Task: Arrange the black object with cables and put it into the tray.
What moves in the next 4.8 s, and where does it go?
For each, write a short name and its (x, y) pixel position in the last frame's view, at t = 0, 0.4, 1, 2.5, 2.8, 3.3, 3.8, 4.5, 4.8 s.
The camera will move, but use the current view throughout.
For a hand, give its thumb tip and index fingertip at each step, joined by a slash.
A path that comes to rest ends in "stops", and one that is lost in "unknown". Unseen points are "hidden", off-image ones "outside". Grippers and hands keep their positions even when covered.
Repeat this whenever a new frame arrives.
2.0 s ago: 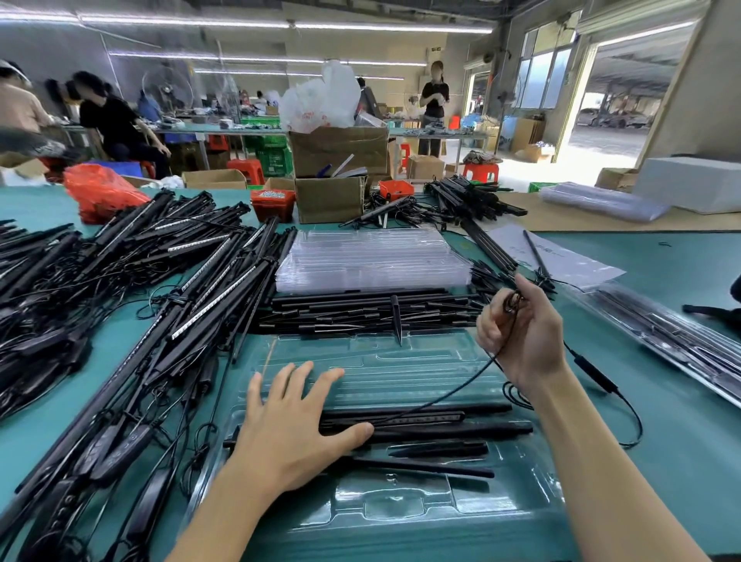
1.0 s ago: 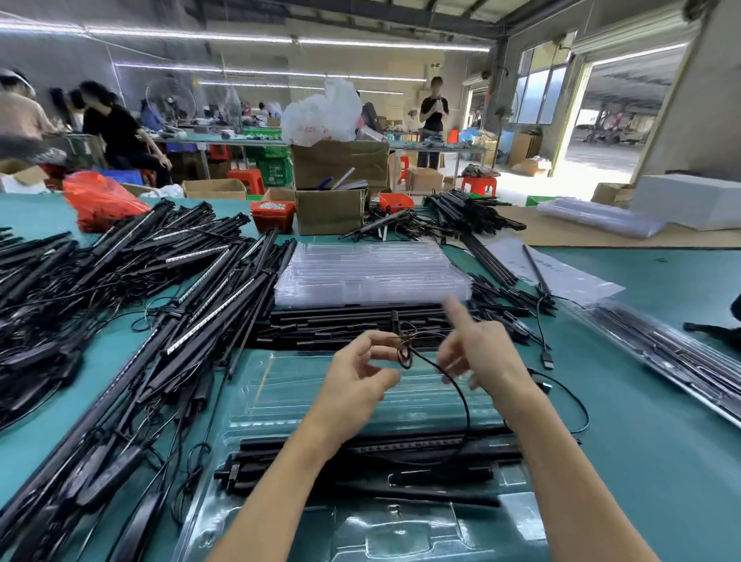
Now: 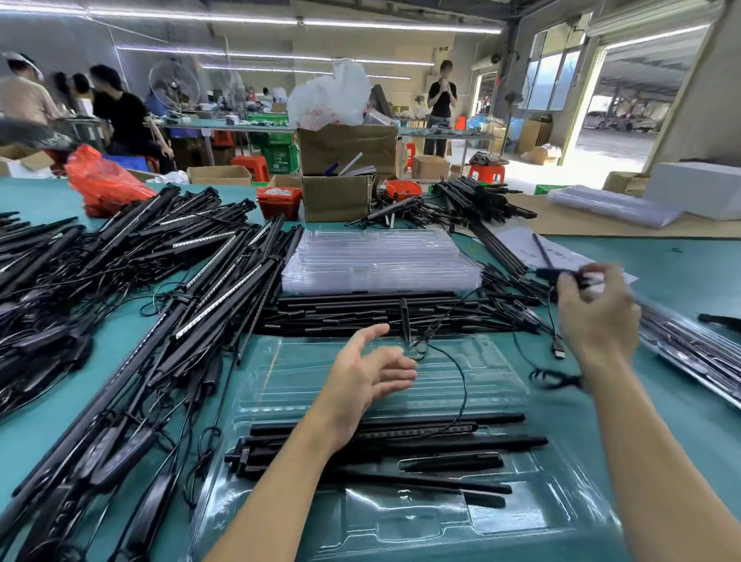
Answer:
black cable with inline controller: (556, 276) (516, 242) (528, 295) (393, 343) (390, 344) (407, 345) (451, 314) (442, 278) (441, 314)
left hand: (405, 349)/(393, 329) (389, 336)/(395, 333) (387, 343)/(405, 343) (368, 307)/(377, 320) (396, 320)/(378, 304) (442, 305)/(433, 311) (413, 373)/(425, 390) (436, 280)/(446, 249) (476, 387)/(448, 293)
right hand: (567, 272)/(578, 271) (541, 227)/(579, 202) (503, 294)/(565, 259) (491, 312)/(475, 301) (440, 374)/(441, 370) (404, 275)/(393, 295) (476, 236)/(471, 269) (475, 315)/(473, 355) (472, 325)/(467, 351)

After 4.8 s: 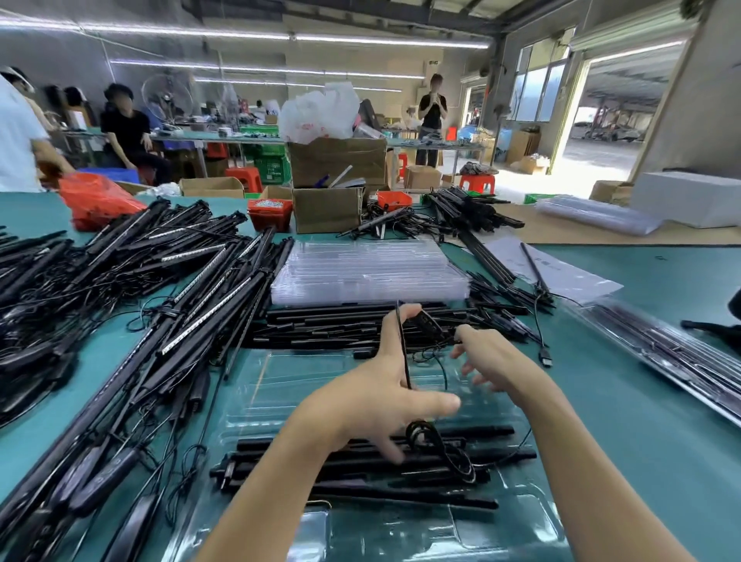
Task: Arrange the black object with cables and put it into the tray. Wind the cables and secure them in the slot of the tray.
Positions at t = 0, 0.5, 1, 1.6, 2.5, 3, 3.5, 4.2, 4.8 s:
black cable with inline controller: (427, 326) (416, 316) (431, 311) (396, 361) (413, 446) (402, 499) (408, 493) (409, 526) (409, 542)
left hand: (461, 399)/(432, 305) (418, 329)/(419, 300) (331, 263)/(341, 323) (371, 362)/(365, 335) (424, 462)/(429, 435) (416, 521)/(420, 487) (417, 521)/(431, 473) (407, 537)/(416, 514) (417, 550)/(425, 526)
right hand: (460, 335)/(455, 361) (454, 322)/(449, 334) (473, 301)/(461, 309) (450, 302)/(422, 328) (463, 316)/(461, 367) (464, 341)/(489, 373) (463, 331)/(454, 351) (501, 343)/(477, 329) (486, 344)/(447, 337)

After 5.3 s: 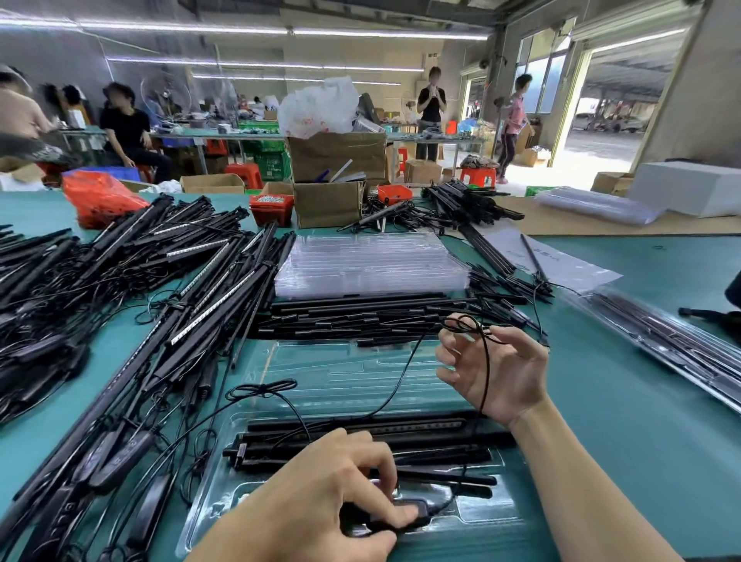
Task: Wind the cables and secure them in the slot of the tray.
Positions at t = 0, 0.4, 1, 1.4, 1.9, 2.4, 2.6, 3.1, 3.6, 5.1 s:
black cable with inline controller: (403, 515) (399, 513) (397, 514) (397, 512) (396, 512) (398, 492) (399, 474) (389, 455) (391, 460) (390, 489)
clear plastic tray with black light bars: (375, 443) (375, 443) (375, 443) (375, 443) (375, 443) (376, 440) (379, 435) (372, 422) stops
left hand: (418, 527)/(425, 532) (410, 390)/(404, 405) (392, 370)/(392, 365) (370, 385)/(374, 384) (378, 356)/(381, 338) (372, 390)/(361, 358) (370, 388)/(361, 356) (357, 381)/(349, 353) (359, 383)/(350, 355) (414, 471)/(420, 387)
right hand: (484, 329)/(445, 324) (469, 324)/(427, 324) (405, 353)/(409, 360) (409, 373)/(408, 387) (419, 345)/(438, 347) (495, 309)/(471, 320) (509, 312)/(487, 317) (491, 304)/(480, 321) (483, 322)/(479, 318) (485, 330)/(452, 329)

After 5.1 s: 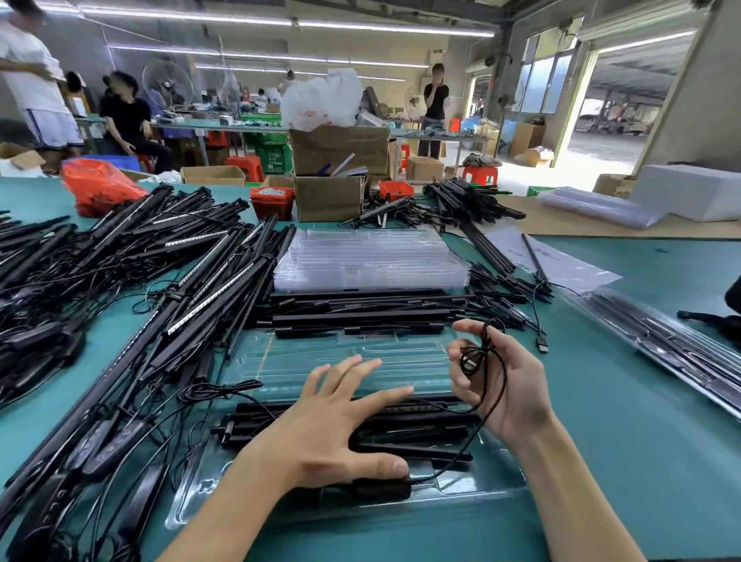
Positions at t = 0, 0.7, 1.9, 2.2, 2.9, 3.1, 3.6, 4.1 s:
left hand: (407, 470)/(416, 385) (409, 446)/(403, 368) (371, 398)/(356, 411) (378, 395)/(365, 400) (383, 404)/(380, 401) (383, 403)/(379, 395) (381, 401)/(394, 388) (389, 406)/(369, 413)
right hand: (482, 330)/(449, 328) (481, 331)/(465, 343) (459, 449)/(471, 447) (458, 470)/(472, 460) (460, 466)/(476, 424) (460, 465)/(478, 424) (459, 466)/(475, 426) (446, 483)/(468, 451)

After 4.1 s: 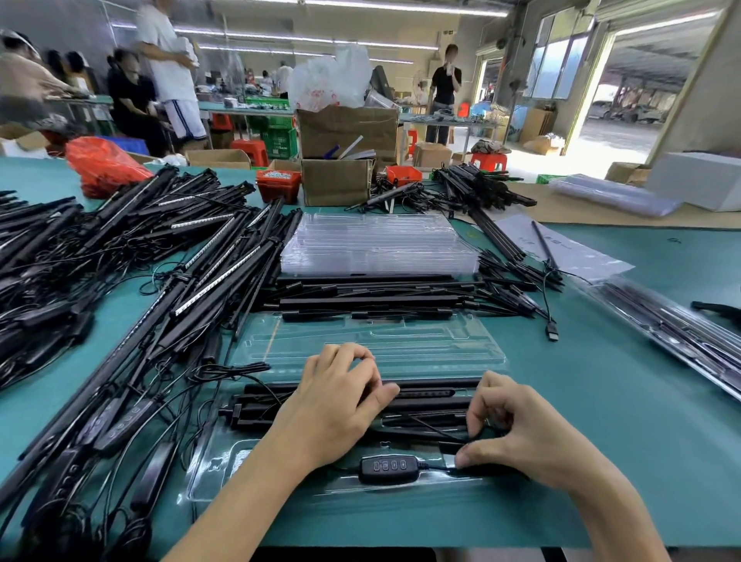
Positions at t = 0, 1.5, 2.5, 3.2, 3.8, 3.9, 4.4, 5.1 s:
left hand: (397, 390)/(376, 397) (393, 397)/(370, 397) (394, 405)/(360, 403) (388, 392)/(369, 387) (387, 393)/(379, 376) (388, 395)/(380, 374) (380, 381)/(380, 371) (364, 352)/(366, 345)
right hand: (453, 467)/(476, 436) (491, 458)/(475, 439) (476, 455)/(475, 433) (474, 463)/(487, 417) (485, 450)/(485, 413) (487, 448)/(480, 406) (486, 445)/(465, 395) (480, 442)/(465, 410)

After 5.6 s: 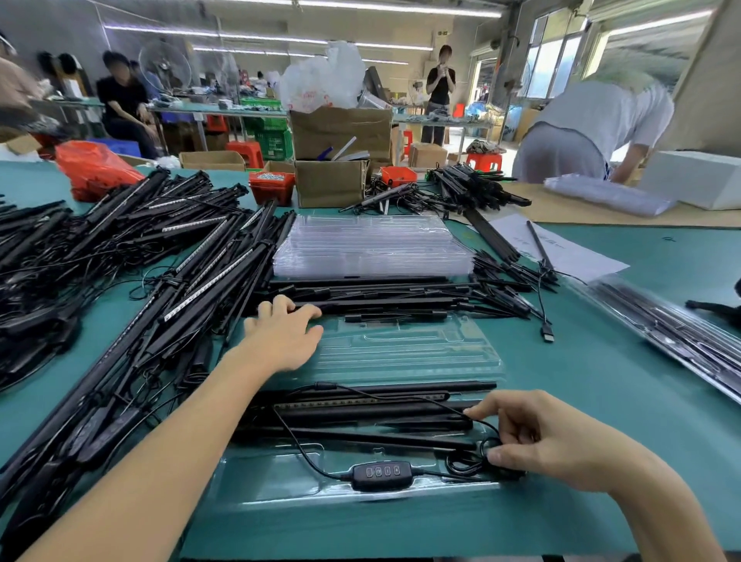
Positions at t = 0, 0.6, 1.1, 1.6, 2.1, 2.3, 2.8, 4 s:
black cable with inline controller: (382, 475) (382, 477) (382, 476) (381, 475) (385, 488) stops
thin black rod: (318, 313) (319, 319) (322, 318) (319, 317) (314, 328) (314, 325) (305, 327) (327, 307)
left hand: (316, 323)/(317, 311) (352, 325)/(357, 308) (362, 317)/(342, 302) (358, 319)/(345, 307) (367, 319)/(337, 313) (368, 314)/(340, 310) (360, 299)/(341, 297) (325, 293)/(323, 284)

